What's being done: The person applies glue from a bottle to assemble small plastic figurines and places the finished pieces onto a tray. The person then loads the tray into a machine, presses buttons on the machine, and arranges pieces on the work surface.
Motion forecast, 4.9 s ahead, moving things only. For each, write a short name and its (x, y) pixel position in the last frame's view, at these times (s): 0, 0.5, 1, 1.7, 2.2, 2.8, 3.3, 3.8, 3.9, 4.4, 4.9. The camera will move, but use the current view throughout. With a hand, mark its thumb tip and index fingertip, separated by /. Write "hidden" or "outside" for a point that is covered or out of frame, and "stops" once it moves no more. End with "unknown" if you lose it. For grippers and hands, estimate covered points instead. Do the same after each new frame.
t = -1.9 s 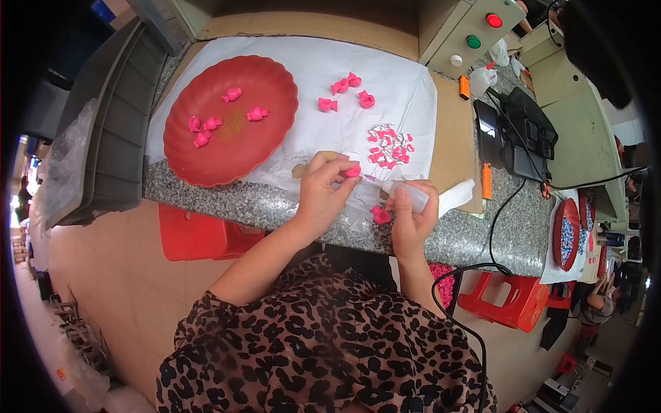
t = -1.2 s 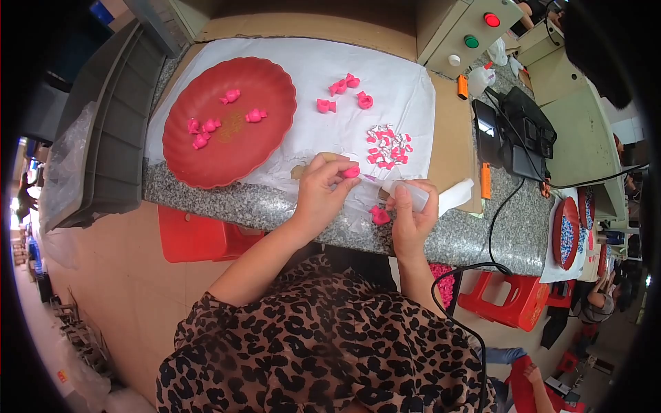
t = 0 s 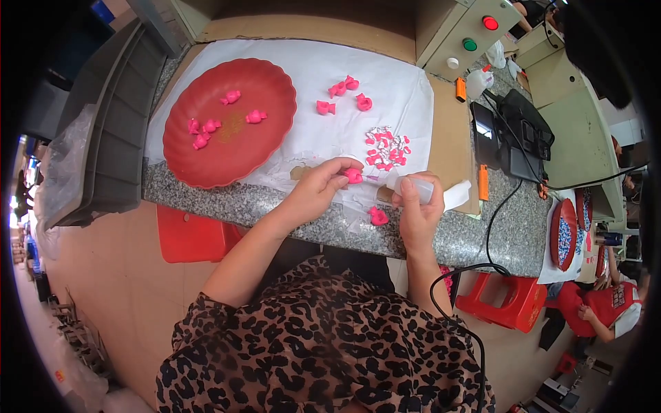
glue bottle with needle tip: (412, 188) (409, 192) (408, 192) (430, 172) (439, 166) (425, 152) (420, 171) (400, 169) (399, 170) (393, 170) (391, 182)
pink plastic figurine: (353, 176) (353, 175) (351, 172) (351, 169) (362, 159) (363, 163) (365, 171) (363, 177) (363, 177) (361, 180) (363, 167)
tiny pink and silver part: hidden hidden hidden hidden hidden (406, 147) (394, 171) (372, 175) (372, 176) (369, 179) hidden
left hand: (349, 182)/(361, 171) (349, 183)/(358, 168) (350, 180)/(354, 168) (354, 181)/(352, 166) (366, 169)/(364, 161) (359, 171)/(359, 166) (362, 174)/(371, 162) (362, 179)/(370, 168) (364, 180)/(372, 169) (364, 183)/(369, 170) (365, 172)/(370, 154)
right hand: (406, 184)/(411, 183) (401, 189)/(408, 188) (402, 187)/(409, 186) (432, 176)/(430, 165) (427, 166)/(431, 160) (413, 156)/(411, 150) (404, 160)/(402, 165) (379, 173)/(382, 176) (377, 176)/(380, 179) (371, 177)/(377, 179) (380, 165)/(374, 168)

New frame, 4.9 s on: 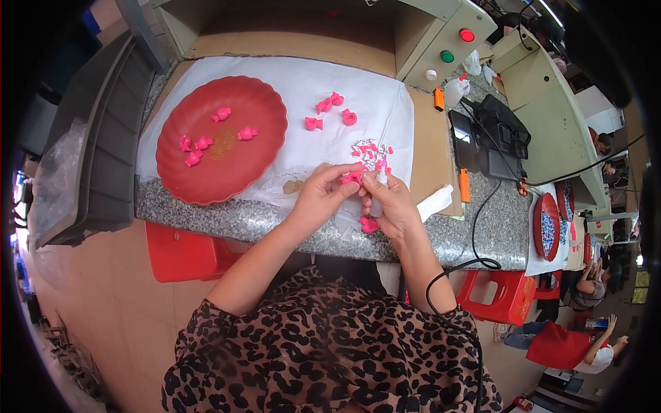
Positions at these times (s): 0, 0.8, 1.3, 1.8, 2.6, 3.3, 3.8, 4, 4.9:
glue bottle with needle tip: (379, 191) (382, 194) (393, 194) (422, 191) (402, 194) (387, 201) stops
pink plastic figurine: (352, 179) (354, 181) (328, 161) (252, 145) stops
pink plastic figurine: (369, 224) (369, 224) (369, 224) (369, 224) (336, 171) stops
left hand: (355, 183)/(358, 167) (366, 182)/(372, 182) (341, 166)/(344, 162) (364, 221)/(369, 208) (343, 182)/(339, 169) (340, 184)/(337, 174) unknown
right hand: (369, 176)/(363, 180) (371, 179)/(367, 185) (385, 174)/(374, 179) (432, 180)/(414, 173) (396, 190)/(400, 186) (376, 200)/(386, 195) stops

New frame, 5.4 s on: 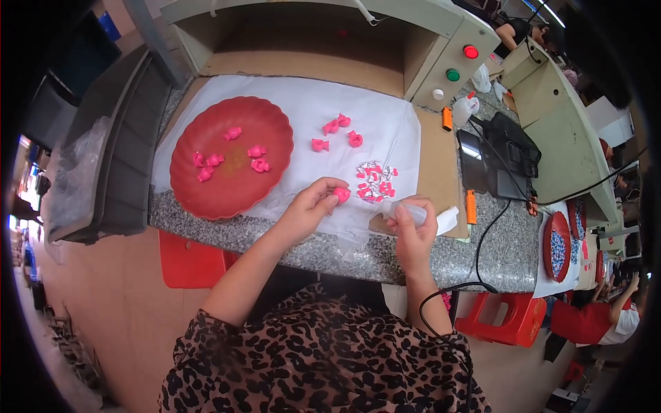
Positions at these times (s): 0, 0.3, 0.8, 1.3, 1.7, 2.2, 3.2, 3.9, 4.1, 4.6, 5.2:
glue bottle with needle tip: (407, 212) (399, 212) (397, 213) (395, 216) (393, 219) (394, 217) (421, 200) (428, 190) (414, 193) (416, 190) (381, 219)
pink plastic figurine: (341, 194) (342, 203) (341, 205) (341, 202) (341, 200) (340, 198) (337, 193) (352, 193) (352, 194) (354, 201) (354, 206)
tiny pink and silver part: hidden hidden hidden hidden hidden hidden hidden hidden (393, 191) (389, 188) (361, 205)
left hand: (338, 199)/(347, 189) (340, 203)/(351, 197) (338, 204)/(351, 199) (337, 203)/(348, 197) (336, 202)/(345, 196) (335, 202)/(344, 196) (338, 204)/(337, 193) (348, 199)/(348, 195) (348, 201)/(349, 193) (349, 203)/(356, 192) (353, 210)/(357, 200)
right hand: (401, 209)/(405, 207) (390, 211)/(396, 207) (386, 212)/(394, 209) (383, 214)/(392, 211) (380, 218)/(391, 213) (384, 214)/(391, 212) (427, 201)/(418, 189) (420, 195)/(420, 184) (410, 201)/(402, 191) (394, 198)/(394, 196) (368, 211)/(368, 208)

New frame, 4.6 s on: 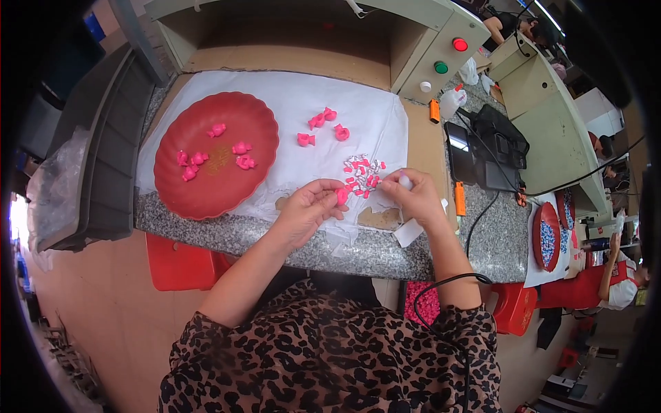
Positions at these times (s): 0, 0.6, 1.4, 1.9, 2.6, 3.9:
glue bottle with needle tip: (405, 183) (371, 214) (364, 221) (362, 223) (359, 223) (367, 226)
pink plastic figurine: (342, 195) (342, 201) (342, 204) (346, 200) (341, 202) (235, 183)
tiny pink and silver part: (377, 182) (350, 199) (351, 203) hidden hidden hidden
left hand: (337, 198)/(344, 186) (342, 205)/(345, 195) (343, 210)/(346, 199) (346, 206)/(357, 204) (348, 205)/(355, 209) (326, 146)/(305, 135)
right hand: (383, 192)/(383, 189) (357, 206)/(357, 203) (357, 203)/(352, 206) (358, 203)/(352, 206) (355, 204)/(348, 209) (375, 205)/(361, 210)

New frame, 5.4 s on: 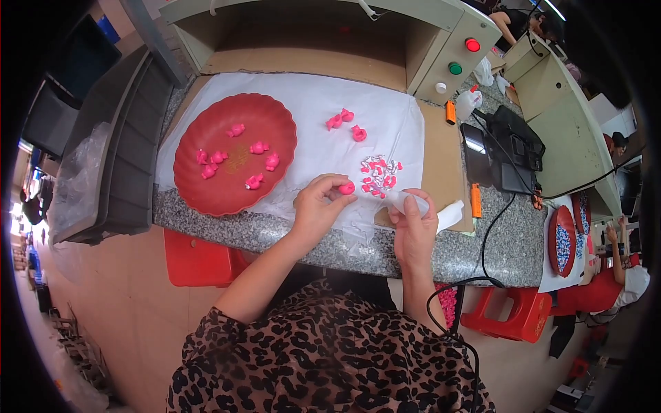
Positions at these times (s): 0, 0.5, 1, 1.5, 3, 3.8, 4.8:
glue bottle with needle tip: (408, 202) (394, 218) (391, 219) (395, 214) (401, 208) (401, 209) (397, 213)
right hand: (407, 201)/(410, 194) (384, 216)/(394, 211) (381, 216)/(392, 211) (386, 212)/(394, 208) (391, 206)/(397, 203) (389, 206)/(397, 203) (385, 210)/(394, 207)

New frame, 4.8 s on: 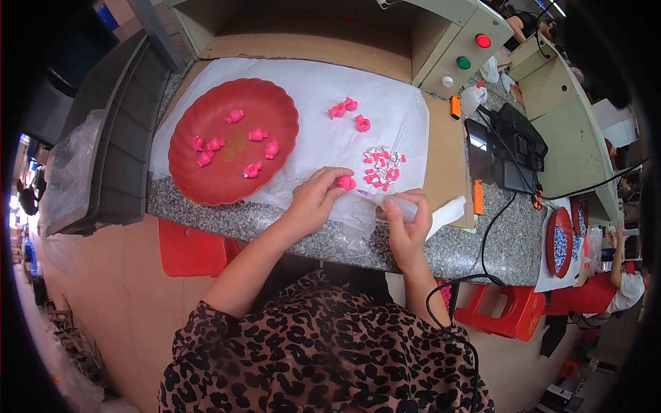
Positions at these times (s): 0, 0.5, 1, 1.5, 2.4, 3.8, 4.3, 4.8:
glue bottle with needle tip: (401, 208) (400, 207) (435, 186) (421, 161) (389, 214) (389, 216) (387, 214) (384, 215)
pink plastic figurine: (346, 183) (345, 183) (345, 179) (357, 177) (361, 192) (365, 197) (367, 194) (362, 196)
tiny pink and silver part: hidden hidden (403, 159) (403, 158) (372, 196) (375, 197) hidden hidden
left hand: (346, 191)/(351, 175) (346, 192)/(346, 178) (353, 193)/(344, 179) (355, 185)/(356, 180) (362, 207)/(358, 196) (362, 206)/(364, 184) (365, 197)/(377, 192) (367, 199)/(377, 203)
right hand: (389, 204)/(397, 201) (391, 203)/(398, 200) (432, 188)/(437, 172) (418, 165)/(411, 157) (380, 198)/(380, 198) (383, 200)/(377, 200) (379, 198)/(375, 197) (376, 197)/(371, 200)

